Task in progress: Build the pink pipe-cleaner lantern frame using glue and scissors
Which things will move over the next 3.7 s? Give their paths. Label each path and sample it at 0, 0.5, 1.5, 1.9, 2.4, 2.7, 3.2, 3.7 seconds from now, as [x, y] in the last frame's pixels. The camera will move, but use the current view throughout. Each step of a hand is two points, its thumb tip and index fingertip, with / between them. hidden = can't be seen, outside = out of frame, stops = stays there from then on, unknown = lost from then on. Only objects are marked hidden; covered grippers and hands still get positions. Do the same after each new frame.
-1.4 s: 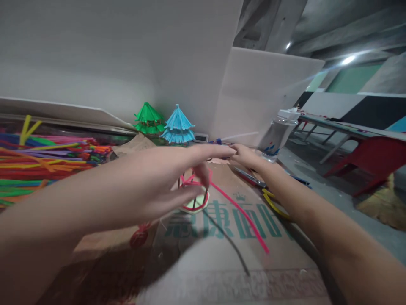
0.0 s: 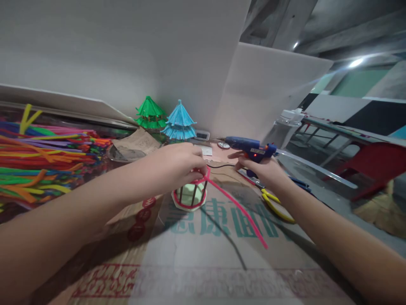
blue hot glue gun: [251, 148] [257, 161] [250, 174] [251, 174] [252, 174] [252, 174] [250, 175] [247, 147]
long pink pipe cleaner: [241, 207] [255, 180] [258, 179] [258, 179] [257, 179] [257, 179] [256, 178] [252, 195]
right hand: [237, 158]/[232, 156] [243, 168]/[239, 171] [237, 187]/[248, 190] [237, 187]/[231, 178] [238, 187]/[230, 178] [239, 187]/[231, 179] [238, 188]/[238, 187] [238, 151]/[237, 160]

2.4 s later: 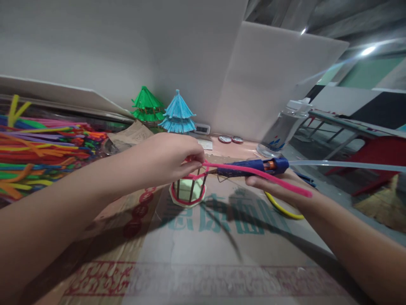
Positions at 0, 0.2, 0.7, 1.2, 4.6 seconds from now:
blue hot glue gun: [256, 168] [256, 167] [253, 169] [249, 140] [229, 138]
long pink pipe cleaner: [260, 174] [260, 173] [259, 172] [255, 190] [241, 187]
right hand: [239, 182]/[231, 172] [240, 183]/[232, 174] [240, 183]/[240, 182] [240, 144]/[238, 153] [246, 189]/[235, 188]

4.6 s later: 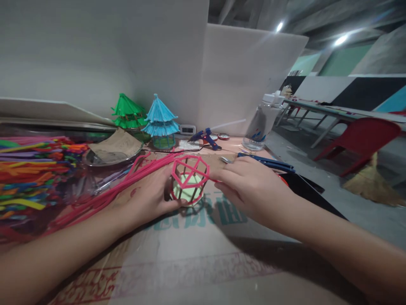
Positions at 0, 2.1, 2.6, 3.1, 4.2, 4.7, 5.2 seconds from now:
pink pipe-cleaner lantern frame: hidden [194, 189] [193, 191] [191, 186] [199, 202] [193, 182] [189, 179]
long pink pipe cleaner: [216, 180] [251, 197] [250, 190] [248, 183] [237, 213] [234, 183] [220, 168]

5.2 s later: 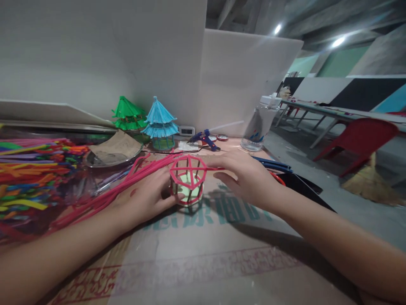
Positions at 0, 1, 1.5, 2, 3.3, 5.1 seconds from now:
long pink pipe cleaner: [218, 169] [216, 171] [225, 171] [239, 177] [235, 235] [195, 251]
left hand: [183, 193]/[184, 183] [184, 195]/[187, 184] [181, 193]/[173, 178] [183, 192]/[187, 172] [188, 195]/[193, 167] [179, 184]/[190, 164]
right hand: [214, 172]/[201, 168] [215, 169]/[207, 174] [214, 172]/[207, 167] [220, 161]/[218, 156] [202, 196]/[200, 189] [204, 197]/[200, 200]

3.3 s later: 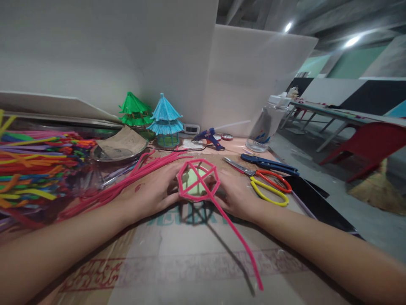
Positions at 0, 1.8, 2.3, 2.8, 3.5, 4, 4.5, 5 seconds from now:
long pink pipe cleaner: [239, 236] [198, 249] [219, 235] [242, 219] [256, 210] [249, 221] [255, 218] [256, 217]
left hand: [192, 193]/[198, 165] [183, 181]/[195, 162] unknown
right hand: [206, 195]/[204, 188] [208, 196]/[204, 198] [216, 181]/[216, 164] [215, 191]/[208, 184] [216, 190]/[214, 190] [214, 192]/[204, 182] [217, 188]/[209, 186] [217, 188]/[209, 185]

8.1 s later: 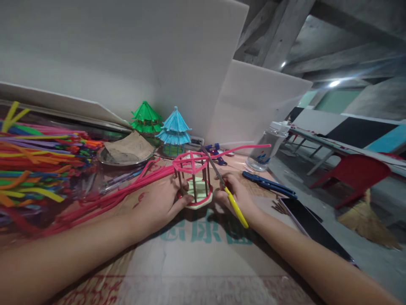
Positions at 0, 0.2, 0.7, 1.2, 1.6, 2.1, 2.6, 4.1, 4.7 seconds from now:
pink pipe-cleaner lantern frame: [193, 180] [194, 179] [193, 180] [194, 182] [194, 182] [196, 187] [205, 193] stops
scissors with yellow and orange handles: [225, 188] [225, 188] [225, 189] [226, 191] [226, 190] [225, 180] [242, 193] stops
long pink pipe cleaner: [240, 148] [240, 148] [237, 151] [234, 147] [231, 147] hidden hidden hidden hidden
right hand: [212, 192]/[216, 183] [214, 193]/[216, 184] [211, 194]/[216, 183] [210, 193]/[217, 186] [211, 194]/[218, 187] [226, 184]/[222, 172] [230, 181]/[228, 181] [226, 191]/[222, 186] [227, 188]/[228, 184]

